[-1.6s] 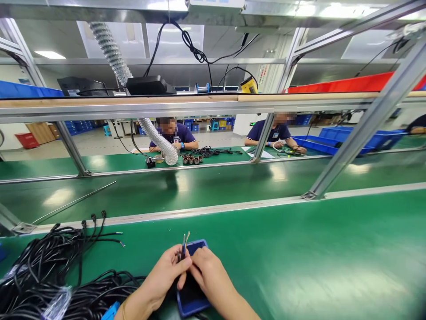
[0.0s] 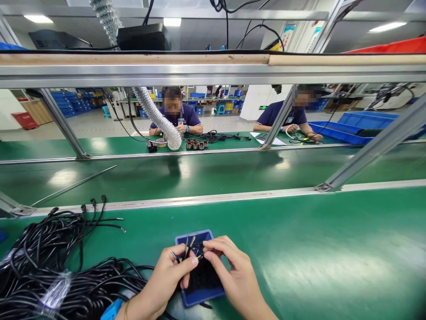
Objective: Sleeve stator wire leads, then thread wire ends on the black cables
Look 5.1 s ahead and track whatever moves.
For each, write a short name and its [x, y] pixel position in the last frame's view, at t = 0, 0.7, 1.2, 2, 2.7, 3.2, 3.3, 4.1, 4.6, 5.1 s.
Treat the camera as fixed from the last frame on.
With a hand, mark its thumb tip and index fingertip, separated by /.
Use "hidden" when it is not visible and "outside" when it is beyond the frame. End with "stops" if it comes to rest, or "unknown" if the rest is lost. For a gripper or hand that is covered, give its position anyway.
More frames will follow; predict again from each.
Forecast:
black cable with stripped wire ends: [186, 254] [188, 257] [187, 257] [182, 244] [179, 252] [184, 252] stops
left hand: [201, 255]/[195, 267] [202, 261]/[196, 271] [204, 262]/[197, 274] [193, 248]/[192, 249] [196, 248]/[194, 259] [197, 251]/[192, 264] stops
right hand: [208, 250]/[202, 248] [208, 250]/[201, 248] [205, 254]/[199, 255] [205, 293]/[196, 285] [201, 254]/[192, 257] [207, 252]/[200, 251] [206, 253]/[200, 253] [204, 253]/[198, 248] [212, 247]/[207, 248] [202, 252]/[198, 253]

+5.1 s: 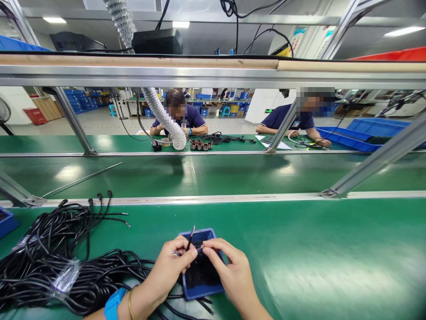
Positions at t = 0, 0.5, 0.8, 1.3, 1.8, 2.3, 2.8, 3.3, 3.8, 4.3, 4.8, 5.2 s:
black cable with stripped wire ends: [187, 248] [188, 246] [190, 247] [191, 249] [190, 248] [191, 242] [192, 262] [191, 249] [198, 256] [199, 256] [200, 261] [198, 256]
left hand: [201, 248]/[192, 260] [200, 247]/[193, 255] [202, 251]/[196, 257] [203, 253]/[195, 260] [202, 253]/[196, 255] [197, 244]/[195, 246] [205, 257]/[209, 277] [203, 249]/[199, 251] [203, 254]/[200, 263] [203, 257]/[202, 264] [206, 262]/[205, 269] [204, 259]/[201, 264]
right hand: [205, 248]/[201, 249] [195, 258]/[195, 260] [202, 247]/[198, 252] [209, 244]/[204, 246] [203, 251]/[199, 252] [204, 279]/[202, 286] [191, 258]/[197, 267] [203, 249]/[202, 248] [210, 251]/[214, 250] [211, 254]/[213, 255] [213, 260]/[204, 263] [207, 253]/[202, 250]

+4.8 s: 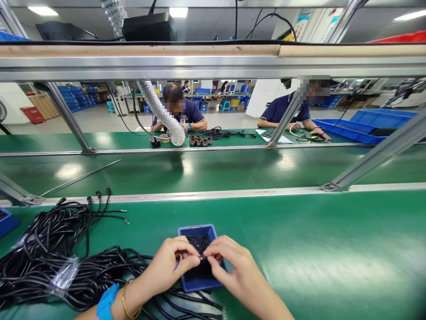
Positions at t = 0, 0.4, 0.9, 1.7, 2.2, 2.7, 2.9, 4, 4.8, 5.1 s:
black cable with stripped wire ends: [198, 257] [196, 252] [196, 253] [195, 253] [194, 253] [194, 253] [193, 253] [191, 255] [184, 241] [193, 247]
left hand: [204, 259]/[203, 265] [202, 255]/[199, 261] [202, 257]/[198, 262] [202, 258]/[199, 263] [201, 256]/[197, 258] [200, 256]/[197, 260] [201, 256]/[197, 260] [197, 261]/[193, 251] [192, 239]/[201, 245] [199, 246]/[198, 254]
right hand: [211, 256]/[202, 259] [205, 250]/[200, 247] [211, 249]/[202, 252] [209, 251]/[202, 253] [194, 257]/[198, 261] [196, 255]/[196, 262] [200, 247]/[198, 253] [201, 254]/[196, 257] [199, 256]/[199, 259] [199, 249]/[194, 255]

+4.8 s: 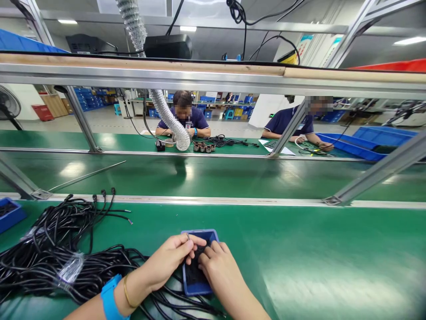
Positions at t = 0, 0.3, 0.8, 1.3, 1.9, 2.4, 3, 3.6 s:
black cable with stripped wire ends: [189, 242] [197, 249] [197, 251] [198, 252] [198, 252] [198, 253] [197, 253] [198, 257]
left hand: [198, 240]/[205, 248] [203, 248]/[201, 256] [199, 252]/[197, 260] [200, 252]/[196, 262] [199, 252]/[195, 262] [198, 253]/[196, 262] [200, 251]/[197, 263] [202, 255]/[198, 264]
right hand: [200, 260]/[200, 263] [202, 252]/[197, 257] [211, 251]/[206, 252] [211, 252]/[206, 256] [211, 251]/[208, 256] [210, 253]/[206, 256] [214, 244]/[206, 241] [210, 250]/[206, 249]

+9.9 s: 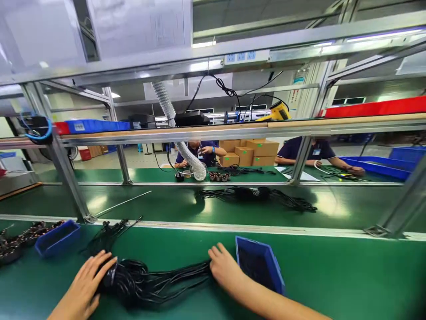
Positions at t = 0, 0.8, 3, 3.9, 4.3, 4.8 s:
plastic-wrapped bundle of black cables: [133, 281] [124, 267] hidden [138, 256] stops
small blue bin of black sleeves: [260, 265] [262, 257] [229, 283] stops
black cable with colored wire ends: hidden [214, 275] [221, 253] [215, 260] stops
left hand: [94, 291]/[113, 264] [203, 288]/[206, 282] [229, 263]/[222, 273] stops
right hand: [214, 270]/[209, 273] [272, 267]/[265, 253] [224, 274]/[222, 272] [229, 258]/[228, 259] [229, 257]/[229, 263] [229, 260]/[229, 266]

